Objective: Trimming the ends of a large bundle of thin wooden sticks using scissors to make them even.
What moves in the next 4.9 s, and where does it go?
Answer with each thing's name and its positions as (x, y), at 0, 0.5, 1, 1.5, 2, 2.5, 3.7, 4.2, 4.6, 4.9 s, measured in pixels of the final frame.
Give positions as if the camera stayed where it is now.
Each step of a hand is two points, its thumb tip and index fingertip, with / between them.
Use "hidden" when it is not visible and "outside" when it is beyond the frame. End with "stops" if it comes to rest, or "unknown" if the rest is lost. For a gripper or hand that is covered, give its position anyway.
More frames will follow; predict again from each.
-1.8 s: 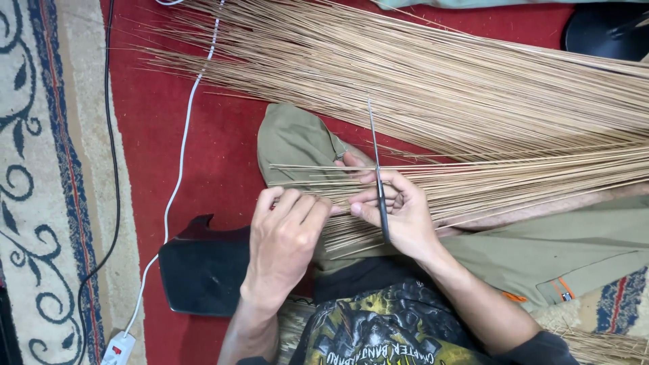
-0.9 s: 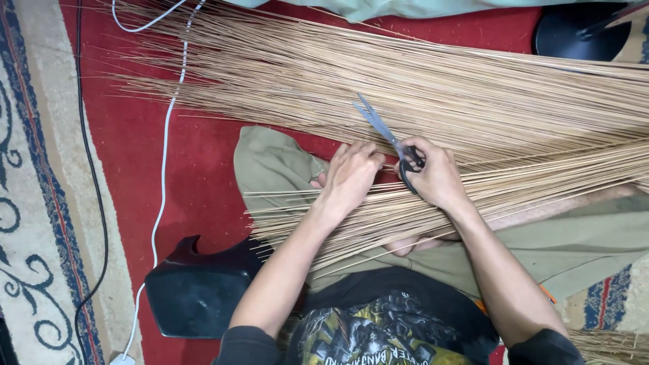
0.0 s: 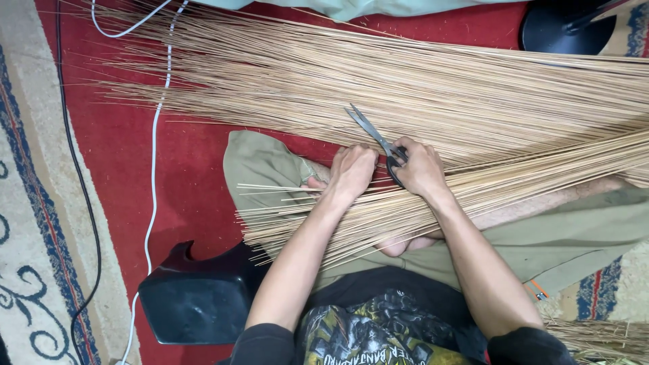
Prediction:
black-handled scissors: (383, 145) (393, 139) (353, 165) (314, 229) (304, 271) (292, 272) (277, 245) (279, 244) stops
bundle of thin wooden sticks: (451, 193) (451, 193) (421, 209) (416, 210) (412, 208) (414, 205) (418, 199) (423, 197) (425, 197) (431, 194)
left hand: (374, 163)/(373, 168) (366, 169)/(366, 167) (247, 207)/(249, 198) (253, 217)/(254, 210) (248, 221)/(246, 214) (248, 220)/(247, 213) (246, 217)/(245, 210) (247, 218)/(248, 203) (246, 217)/(248, 204) (254, 212)/(257, 204)
right hand: (394, 168)/(393, 149) (394, 166)/(399, 147) (344, 197)/(358, 167) (308, 266)/(313, 237) (296, 294)/(298, 284) (284, 292)/(287, 285) (264, 264)/(271, 257) (269, 258)/(272, 255) (267, 259)/(271, 257) (268, 253)/(273, 252)

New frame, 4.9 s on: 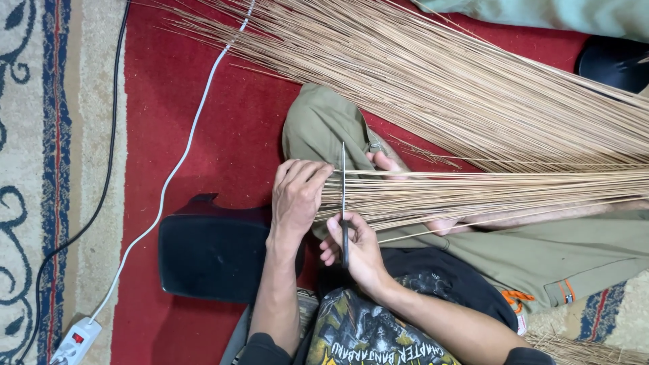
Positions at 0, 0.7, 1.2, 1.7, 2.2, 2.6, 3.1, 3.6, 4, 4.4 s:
black-handled scissors: (344, 209) (344, 209) (346, 209) (338, 217) (368, 217) (451, 176) (496, 135) (448, 143) stops
bundle of thin wooden sticks: (477, 195) (476, 194) (475, 193) (472, 190) (476, 191) (496, 196) stops
left hand: (327, 176)/(332, 168) (326, 176)/(333, 169) (326, 175)/(333, 166) (314, 173)/(316, 162) (330, 191)/(334, 179) (409, 189)/(415, 187) (463, 160)/(461, 163) (435, 164)/(433, 167) (430, 164)/(428, 167) (427, 164)/(424, 161)
right hand: (333, 219)/(331, 221) (333, 221)/(333, 222) (330, 225)/(334, 226) (328, 235)/(324, 232) (349, 244)/(349, 227) (420, 196)/(429, 179) (473, 167)/(487, 141) (454, 172)/(454, 151) stops

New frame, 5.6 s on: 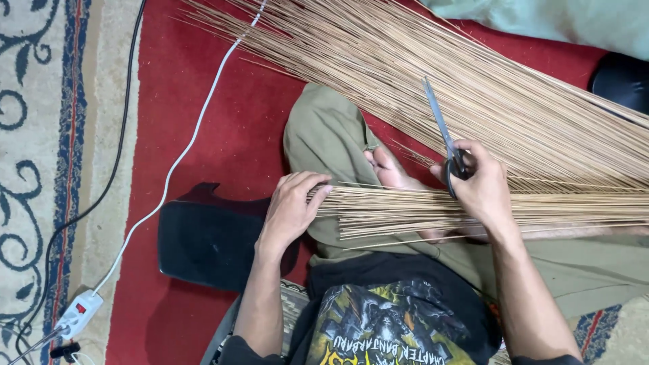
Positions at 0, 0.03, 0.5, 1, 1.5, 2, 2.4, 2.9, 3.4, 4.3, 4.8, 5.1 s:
black-handled scissors: (448, 144) (446, 144) (389, 202) (373, 226) (351, 246) (339, 240) (333, 227) (329, 220) (331, 218) stops
right hand: (434, 172)/(449, 150) (431, 175)/(447, 152) (371, 229)/(384, 205) (358, 252)/(369, 230) (338, 268)/(342, 257) (332, 250)/(330, 251) (324, 236)/(326, 237) (317, 233)/(322, 231) (320, 230)/(323, 229) (318, 228)/(323, 227) (322, 227)/(324, 226) (323, 226)/(323, 226)

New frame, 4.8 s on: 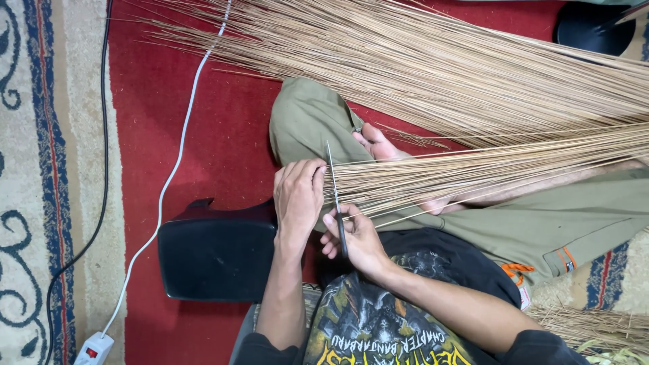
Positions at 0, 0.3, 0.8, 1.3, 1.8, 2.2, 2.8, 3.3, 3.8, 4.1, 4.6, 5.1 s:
black-handled scissors: (337, 204) (337, 202) (339, 203) (339, 205) (337, 207) (338, 221) (400, 141) (440, 130) (452, 107) (441, 117) (434, 119) (435, 120)
bundle of thin wooden sticks: (477, 168) (476, 167) (475, 166) (473, 166) (473, 166) (469, 162) (480, 163) (494, 168) stops
left hand: (325, 168)/(326, 166) (327, 167)/(327, 165) (326, 167)/(327, 165) (326, 168)/(329, 166) (322, 166)/(322, 165) (299, 159)/(297, 150) (339, 165)/(342, 159) (416, 153)/(419, 153) (430, 133)/(428, 136) (417, 138)/(423, 140) (411, 137)/(415, 140) (406, 138)/(413, 136)
right hand: (328, 216)/(329, 216) (329, 215)/(329, 216) (329, 217)/(331, 217) (328, 221)/(332, 222) (327, 224)/(331, 223) (328, 247)/(328, 241) (376, 167)/(387, 150) (415, 159)/(429, 137) (451, 137)/(455, 111) (448, 146)/(445, 124) (444, 145)/(442, 127) (443, 146)/(442, 127)

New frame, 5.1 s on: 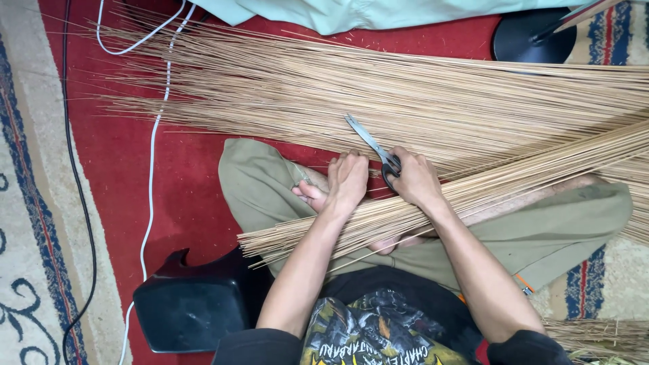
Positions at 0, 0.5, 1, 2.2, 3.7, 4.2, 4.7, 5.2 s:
black-handled scissors: (379, 152) (372, 145) (316, 183) (297, 255) (274, 254) (275, 248) stops
bundle of thin wooden sticks: (446, 199) (446, 199) (425, 208) (436, 193) (441, 187) (440, 183) (443, 181) (445, 179)
left hand: (355, 171)/(364, 167) (349, 189)/(350, 184) (252, 223)/(256, 216) (255, 219)/(257, 216) stops
right hand: (390, 178)/(388, 157) (383, 176)/(378, 150) (317, 218)/(320, 190) (291, 284)/(299, 262) (263, 265)/(272, 262) stops

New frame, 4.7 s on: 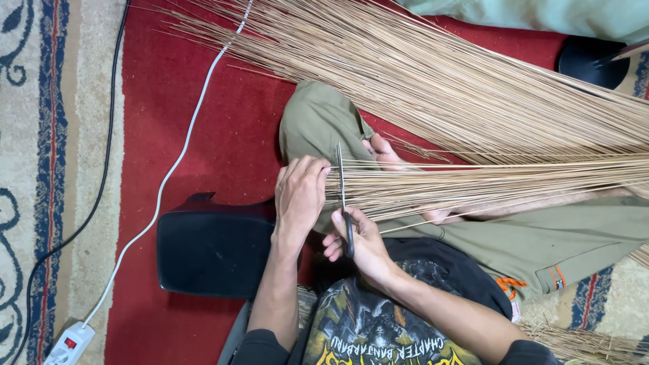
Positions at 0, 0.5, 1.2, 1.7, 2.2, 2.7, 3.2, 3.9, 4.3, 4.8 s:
black-handled scissors: (344, 204) (344, 204) (345, 204) (348, 202) (347, 204) (356, 218) (422, 195) (458, 148) (451, 129) (428, 139)
bundle of thin wooden sticks: (477, 184) (477, 183) (475, 183) (475, 182) (479, 179) (485, 184) (491, 189) stops
left hand: (330, 169)/(328, 167) (330, 169)/(329, 168) (335, 169)/(338, 168) (337, 179)/(341, 177) (340, 180)/(342, 178) (333, 189)/(338, 181) (372, 210)/(376, 208) (422, 174)/(418, 176) (411, 160)/(411, 153) (411, 162)/(412, 172)
right hand: (337, 212)/(332, 215) (332, 215)/(334, 216) (331, 218)/(336, 219) (332, 211)/(337, 216) (330, 218)/(338, 223) (344, 236)/(347, 233) (394, 221)/(404, 202) (435, 180)/(449, 155) (433, 159)/(443, 138) (425, 168)/(429, 149)

